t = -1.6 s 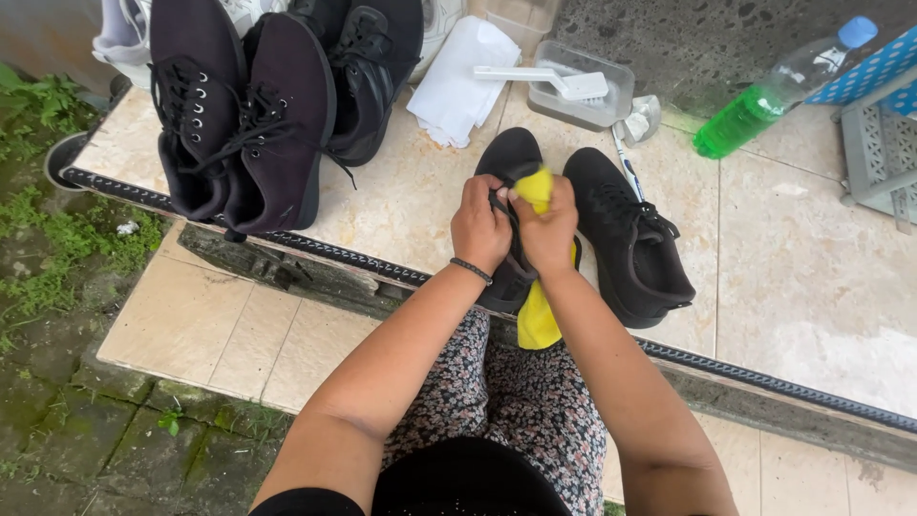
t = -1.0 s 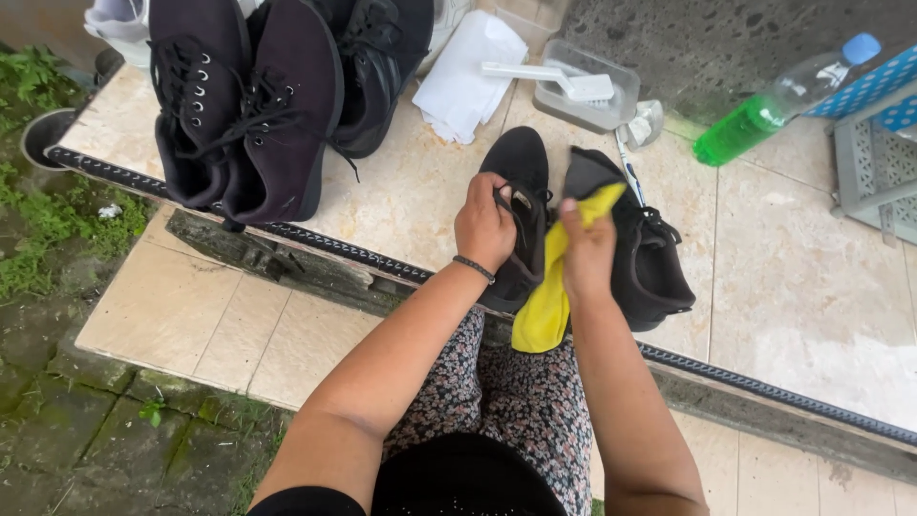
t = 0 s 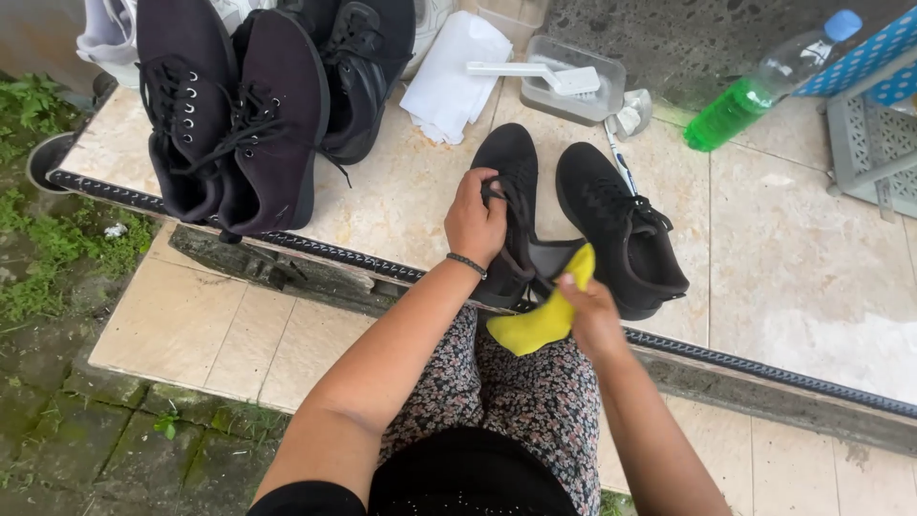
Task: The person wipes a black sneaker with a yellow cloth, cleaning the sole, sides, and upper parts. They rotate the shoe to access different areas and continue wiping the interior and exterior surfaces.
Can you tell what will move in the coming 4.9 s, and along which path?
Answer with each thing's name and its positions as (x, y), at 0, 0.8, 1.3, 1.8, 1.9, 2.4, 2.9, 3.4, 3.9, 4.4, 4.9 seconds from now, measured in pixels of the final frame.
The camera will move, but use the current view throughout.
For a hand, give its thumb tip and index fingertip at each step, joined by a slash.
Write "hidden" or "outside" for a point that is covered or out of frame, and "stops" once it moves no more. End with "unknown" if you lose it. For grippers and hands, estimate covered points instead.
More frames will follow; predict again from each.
black lace-up sneaker: (509, 212) (587, 225) (597, 202) (584, 196) (582, 196) (585, 204) (599, 214) (590, 211) (572, 216) (574, 206) (588, 205)
yellow and grey cloth: (549, 301) (665, 215) (666, 227) (642, 239) (666, 214) (615, 202) (623, 208) (640, 237) (594, 187) (613, 181) (637, 195)
left hand: (494, 185)/(495, 175) (545, 254)/(577, 237) (511, 237)/(560, 208) (641, 232)/(587, 110) (639, 229)/(582, 114) (647, 241)/(602, 153) (652, 263)/(622, 166) (642, 241)/(623, 134) (621, 247)/(590, 176) (619, 243)/(591, 145) (620, 244)/(588, 147)
right hand: (569, 278)/(558, 285) (663, 198)/(676, 172) (640, 197)/(697, 169) (689, 190)/(678, 163) (750, 165)/(723, 138) (574, 196)/(590, 145) (605, 223)/(604, 183) (685, 230)/(660, 186) (586, 189)/(577, 164) (613, 168)/(592, 143) (641, 167)/(624, 136)

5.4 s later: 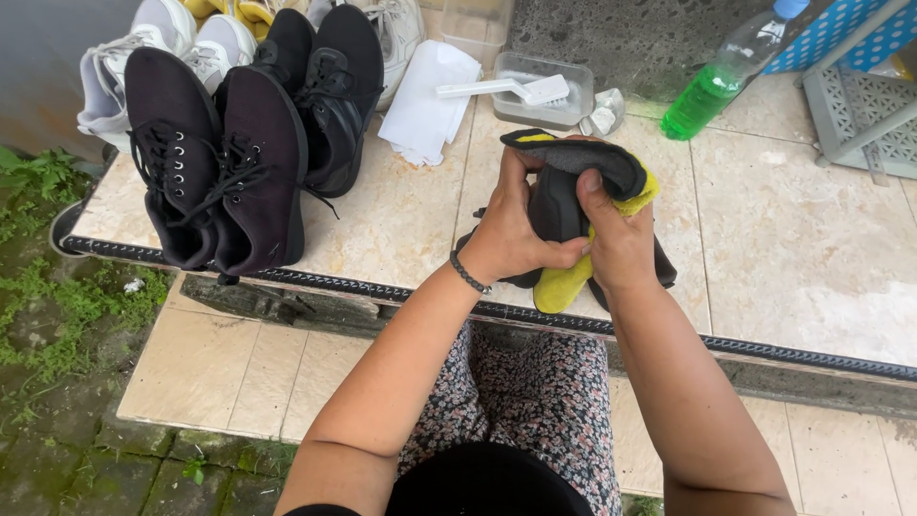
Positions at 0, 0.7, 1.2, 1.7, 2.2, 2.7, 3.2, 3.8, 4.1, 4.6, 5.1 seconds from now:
black lace-up sneaker: (553, 212) (551, 210) (550, 209) (552, 211) (549, 209) (541, 196) (536, 179) (553, 178) (550, 179) (556, 175) (563, 181)
yellow and grey cloth: (587, 201) (592, 191) (595, 190) (595, 196) (588, 210) (586, 218) (577, 175) (584, 180) (584, 177) (588, 175) (592, 193)
left hand: (590, 247)/(549, 162) (586, 250)/(545, 164) (586, 252)/(545, 165) (586, 256)/(545, 171) (585, 257)/(545, 169) (570, 232)/(538, 145) (544, 202)/(525, 147) (551, 166)/(546, 135) (554, 164)/(546, 134) (549, 162)/(557, 120) (544, 164)/(563, 129)
right hand: (587, 174)/(578, 149) (599, 181)/(607, 152) (603, 182)/(604, 156) (604, 182)/(588, 176) (594, 185)/(564, 190) (616, 187)/(591, 182) (575, 169)/(585, 132) (592, 163)/(588, 133) (586, 168)/(580, 141) (590, 176)/(594, 141) (593, 184)/(596, 155)

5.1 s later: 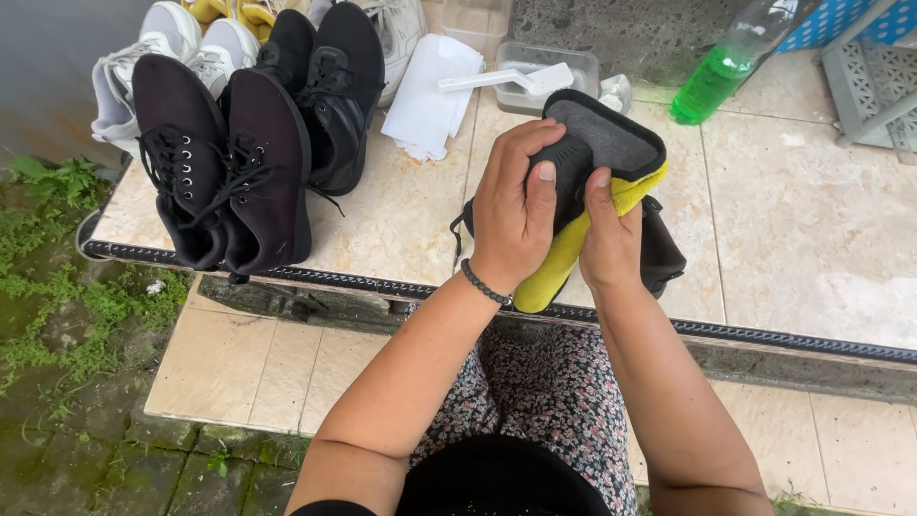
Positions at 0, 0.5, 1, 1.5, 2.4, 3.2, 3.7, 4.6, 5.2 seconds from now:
black lace-up sneaker: (565, 179) (565, 180) (559, 183) (562, 186) (555, 192) (548, 186) (552, 187) (554, 195) (545, 204)
yellow and grey cloth: (602, 186) (596, 209) (578, 241) (586, 238) (563, 265) (564, 271) (593, 225) (574, 267) (559, 286)
left hand: (543, 162)/(563, 124) (537, 163)/(557, 128) (530, 162)/(547, 128) (534, 166)/(553, 132) (528, 168)/(544, 135) (521, 162)/(530, 130) (522, 170)/(539, 137) (528, 175)/(544, 141) (513, 175)/(531, 145)
right hand: (602, 178)/(605, 146) (605, 186)/(601, 163) (598, 200)/(584, 183) (638, 194)/(607, 178) (579, 214)/(574, 205) (586, 230)/(568, 232) (623, 208)/(600, 182) (610, 234)/(589, 230) (578, 232)/(565, 235)

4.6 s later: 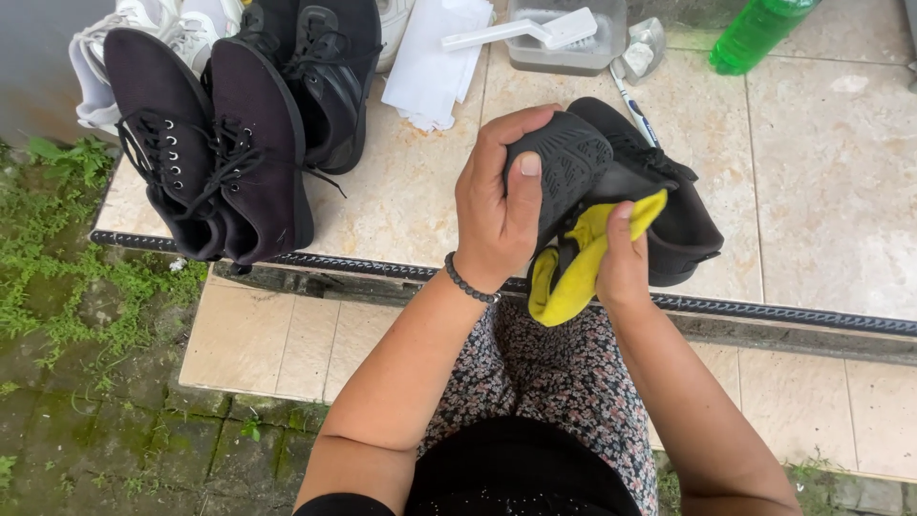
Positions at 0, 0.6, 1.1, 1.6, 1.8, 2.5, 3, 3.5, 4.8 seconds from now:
black lace-up sneaker: (559, 175) (548, 184) (517, 197) (517, 216) (509, 221) (513, 230) (543, 233) (550, 224) (573, 136)
yellow and grey cloth: (590, 241) (573, 261) (574, 251) (568, 259) (572, 248) (565, 262) (567, 288) (572, 291) (660, 151)
left hand: (527, 152)/(547, 109) (510, 152)/(532, 113) (456, 164)/(485, 129) (498, 190)/(489, 157) (490, 196)/(480, 176) (506, 234)/(478, 217) (557, 290)/(525, 271) (547, 296)/(516, 278) (460, 196)/(497, 193)
right hand: (631, 205)/(609, 198) (595, 203)/(582, 203) (596, 200)/(584, 190) (599, 202)/(588, 204) (590, 209)/(583, 198) (604, 206)/(588, 202) (624, 193)/(597, 198) (636, 194)/(596, 190) (638, 126)/(674, 81)

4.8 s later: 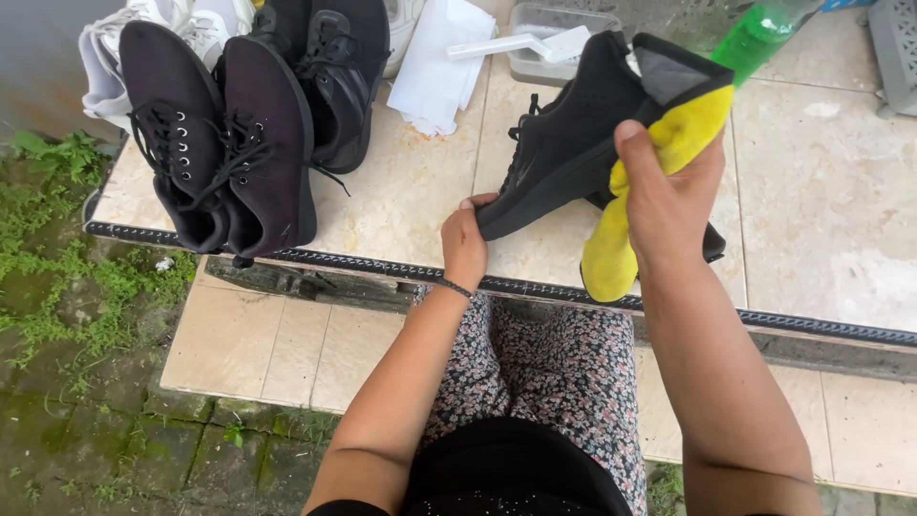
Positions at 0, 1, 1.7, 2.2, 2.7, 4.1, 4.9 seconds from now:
black lace-up sneaker: (573, 143) (539, 94) (529, 123) (509, 105) (515, 114) (510, 127) (508, 127)
yellow and grey cloth: (656, 158) (582, 169) (593, 154) (550, 167) (555, 177) (549, 181) (547, 182)
left hand: (461, 199)/(497, 198) (542, 121)/(555, 74) (525, 126)/(515, 71) (516, 127)/(493, 47) (515, 112)/(516, 80) (511, 107)/(506, 69) (515, 107)/(513, 82)
right hand: (636, 134)/(670, 93) (573, 115)/(579, 84) (599, 116)/(588, 96) (527, 155)/(530, 82) (518, 160)/(532, 101) (524, 142)/(530, 99) (522, 141)/(530, 95)

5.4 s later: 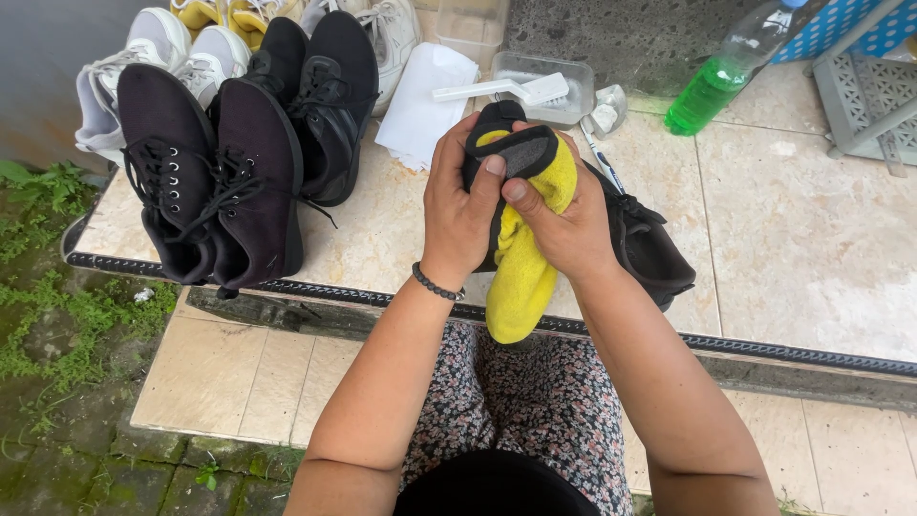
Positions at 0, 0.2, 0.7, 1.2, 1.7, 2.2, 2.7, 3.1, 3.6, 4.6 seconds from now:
black lace-up sneaker: (490, 172) (490, 172) (489, 174) (490, 174) (489, 174) (487, 174) (484, 176) (476, 176) stops
yellow and grey cloth: (527, 222) (526, 222) (527, 224) (527, 224) (526, 226) (525, 226) (521, 228) (516, 227) stops
left hand: (495, 156)/(493, 132) (495, 156)/(493, 134) (496, 157)/(495, 138) (495, 156)/(496, 140) (494, 156)/(496, 144) (491, 154)/(494, 147) (497, 159)/(490, 146) (489, 154)/(482, 144) (472, 151)/(471, 143) (463, 148)/(461, 133)
right hand: (504, 187)/(511, 142) (505, 187)/(512, 141) (504, 190)/(510, 148) (505, 188)/(510, 148) (513, 186)/(520, 139) (514, 190)/(524, 144) (508, 187)/(517, 142) (501, 184)/(514, 154) (490, 187)/(507, 161) (502, 192)/(510, 169)

